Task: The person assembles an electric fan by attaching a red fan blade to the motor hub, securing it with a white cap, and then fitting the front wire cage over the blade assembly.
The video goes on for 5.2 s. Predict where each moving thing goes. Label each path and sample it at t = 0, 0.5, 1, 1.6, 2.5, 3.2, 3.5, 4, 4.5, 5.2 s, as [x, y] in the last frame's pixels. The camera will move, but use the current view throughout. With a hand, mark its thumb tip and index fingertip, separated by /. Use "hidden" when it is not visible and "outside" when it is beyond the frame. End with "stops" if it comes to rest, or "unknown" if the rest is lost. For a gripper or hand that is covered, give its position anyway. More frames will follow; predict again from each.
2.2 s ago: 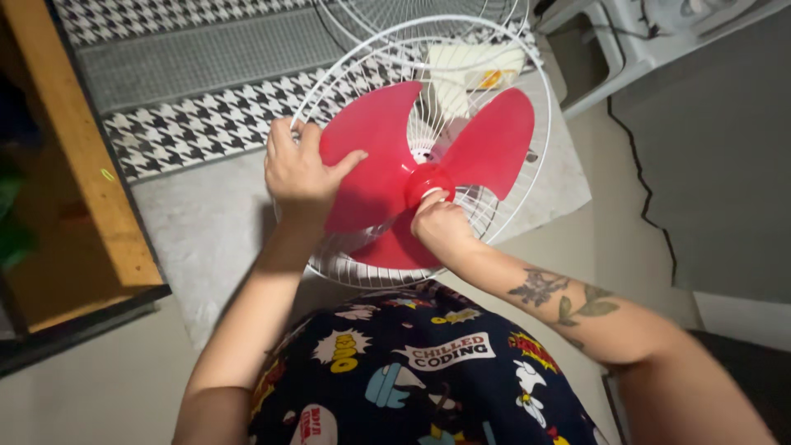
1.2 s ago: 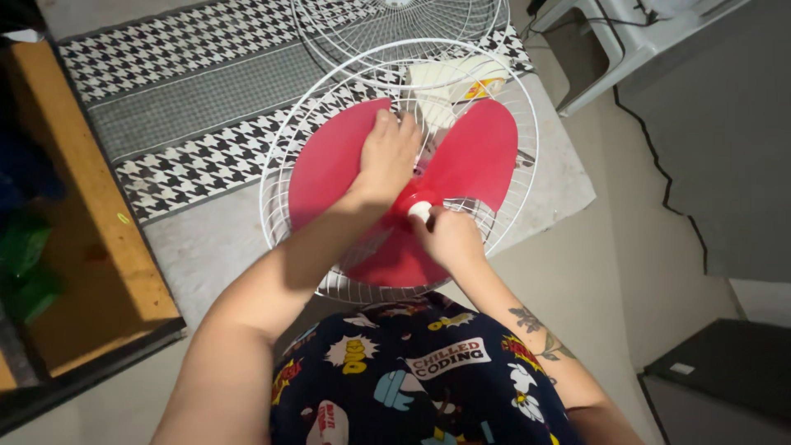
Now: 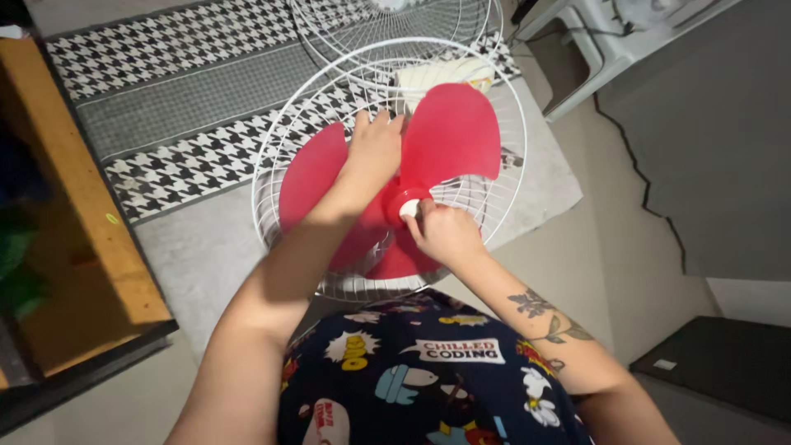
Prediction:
left hand: [400, 142]/[403, 134] [396, 143]/[400, 135] [401, 148]/[400, 125] [395, 142]/[399, 120] [315, 94]/[306, 87] [322, 89]/[312, 107] [320, 92]/[307, 97] [371, 131]/[308, 63] [362, 135]/[310, 66] [372, 139]/[314, 71]
right hand: [409, 220]/[430, 218] [408, 221]/[424, 220] [406, 227]/[413, 224] [418, 219]/[423, 214] [403, 216]/[424, 219] [426, 215]/[429, 207] [410, 218]/[422, 208] [399, 210]/[421, 212] [411, 211]/[420, 213] [408, 212]/[425, 217]

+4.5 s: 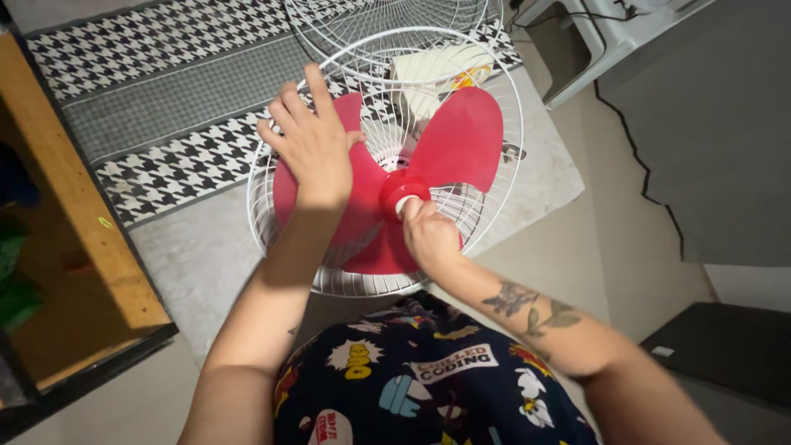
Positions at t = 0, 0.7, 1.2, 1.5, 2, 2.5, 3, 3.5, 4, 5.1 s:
fan body with rear wire cage: [388, 163] [400, 167] [392, 165] [393, 166] [399, 166] [398, 164] [406, 162] [395, 160] stops
left hand: [362, 135]/[305, 65] [372, 140]/[311, 71] [340, 123]/[316, 70] [375, 125]/[349, 117] [378, 129]/[357, 128] [376, 126]/[356, 129] [374, 131]/[349, 131] stops
right hand: [412, 212]/[422, 213] [409, 213]/[427, 218] [420, 214]/[430, 215] [408, 213]/[429, 211] [415, 217]/[429, 217] [417, 216]/[432, 209] [431, 201]/[441, 177] [421, 194]/[428, 170] [417, 219]/[430, 171] [416, 217]/[435, 206]

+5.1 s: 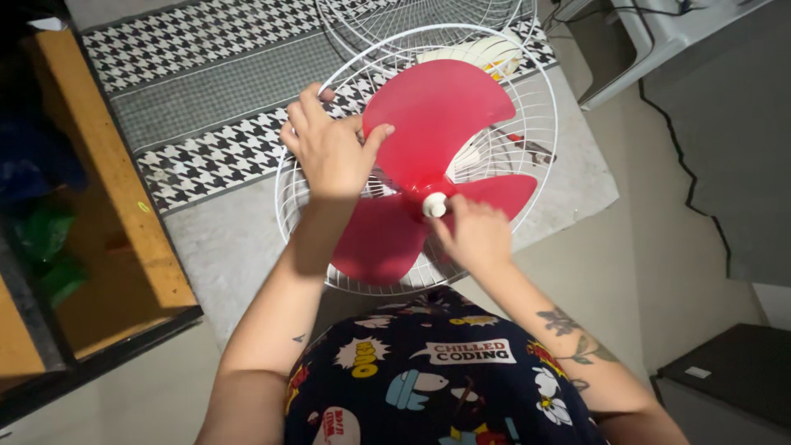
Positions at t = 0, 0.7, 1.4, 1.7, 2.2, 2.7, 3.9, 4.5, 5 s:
left hand: [394, 131]/[370, 131] [393, 130]/[367, 128] [394, 131]/[371, 132] [395, 128]/[369, 129] [392, 134]/[371, 131] [394, 130]/[370, 124] [414, 197]/[383, 170] [429, 205]/[404, 186] [432, 201]/[394, 174]
right hand: [435, 219]/[455, 209] [447, 213]/[450, 202] [431, 213]/[447, 212] [429, 227]/[449, 212] [428, 212]/[449, 215] [432, 211]/[449, 214] [449, 198]/[447, 171] [447, 199]/[451, 174] [450, 200]/[462, 145]

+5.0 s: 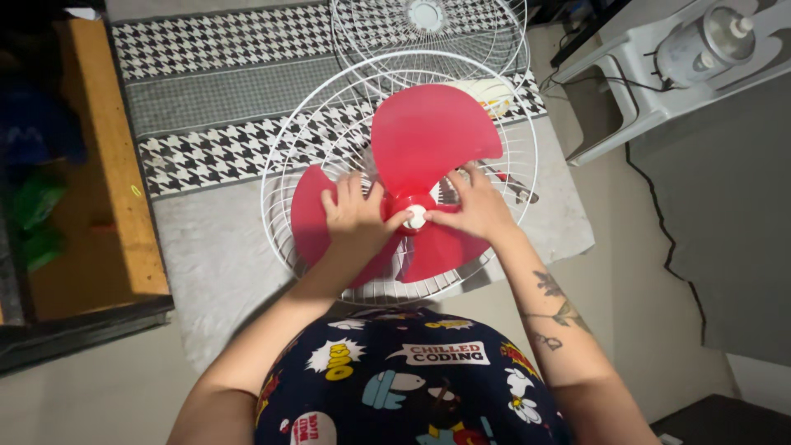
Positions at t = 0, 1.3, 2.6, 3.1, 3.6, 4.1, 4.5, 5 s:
left hand: [411, 214]/[379, 184] [407, 213]/[380, 170] [411, 212]/[387, 179] [362, 128]/[312, 80] [370, 121]/[351, 120] [376, 119]/[355, 117] [400, 280]/[389, 237] [454, 309]/[450, 275]
right hand: [430, 217]/[446, 169] [428, 220]/[447, 159] [428, 227]/[446, 167] [404, 223]/[427, 222] [418, 227]/[425, 222] [421, 221]/[425, 207] [424, 282]/[448, 252] [467, 312]/[495, 288]

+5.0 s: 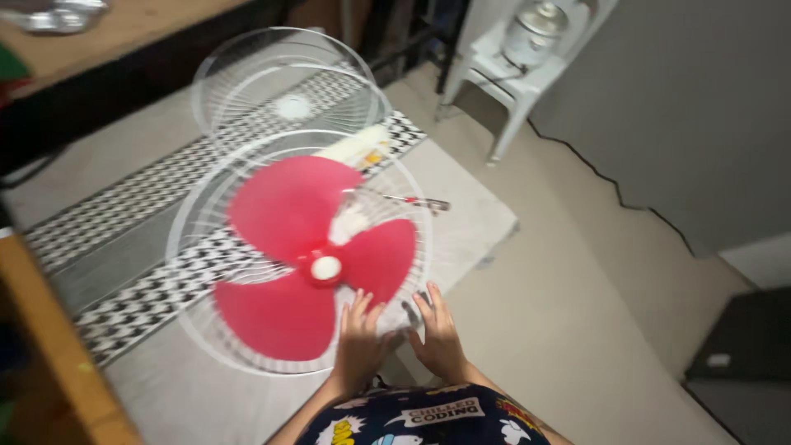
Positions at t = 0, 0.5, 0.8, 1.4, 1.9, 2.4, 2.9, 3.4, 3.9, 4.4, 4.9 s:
front wire cage with rim ring: [292, 106] [292, 106] [292, 106] [292, 106] [292, 106] [292, 106] [295, 105] [297, 94] [310, 90] [324, 94] [365, 84]
left hand: [399, 332]/[380, 305] [557, 297]/[554, 266] [573, 253]/[569, 227] [548, 140]/[534, 127] [520, 82]/[504, 74] [431, 83]/[413, 81] [397, 91]/[378, 98] [384, 86]/[373, 104] [378, 108]/[367, 124] [386, 98]/[368, 123] [412, 94]/[396, 88]
right hand: [410, 330]/[417, 297] [558, 297]/[572, 266] [584, 244]/[592, 216] [561, 136]/[557, 120] [518, 84]/[506, 75] [443, 84]/[420, 72] [390, 92]/[368, 100] [391, 84]/[378, 90] [400, 72]/[385, 85] [408, 71]/[398, 82] [453, 41]/[441, 48]

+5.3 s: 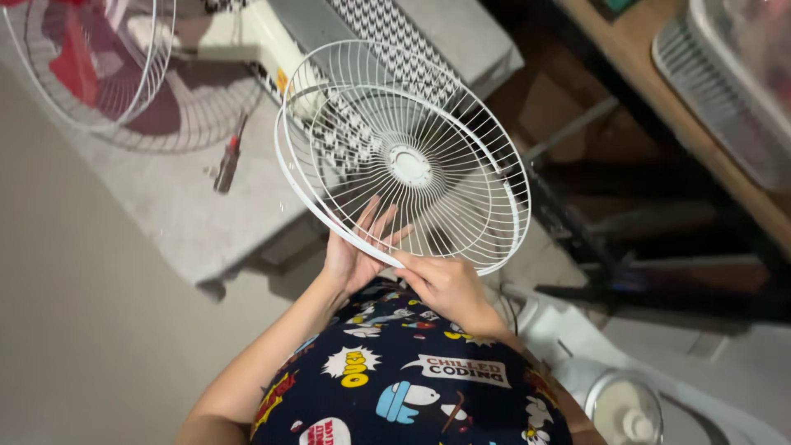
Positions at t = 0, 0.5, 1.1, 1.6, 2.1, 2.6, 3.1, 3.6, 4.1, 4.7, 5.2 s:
front wire cage with rim ring: [409, 166] [373, 302] [234, 418] outside outside [120, 364] [65, 291] outside [52, 72] [131, 13] [130, 8]
left hand: [336, 206]/[377, 197] [272, 331]/[359, 323] [177, 411]/[218, 399] [128, 439]/[181, 409] outside outside/[57, 418] outside outside outside outside outside
right hand: [395, 273]/[391, 254] [377, 407]/[374, 383] outside outside outside [152, 428]/[121, 433] [143, 230]/[138, 235] [79, 127]/[75, 135] [115, 86]/[116, 85] [134, 85]/[163, 91] [132, 94]/[160, 106]

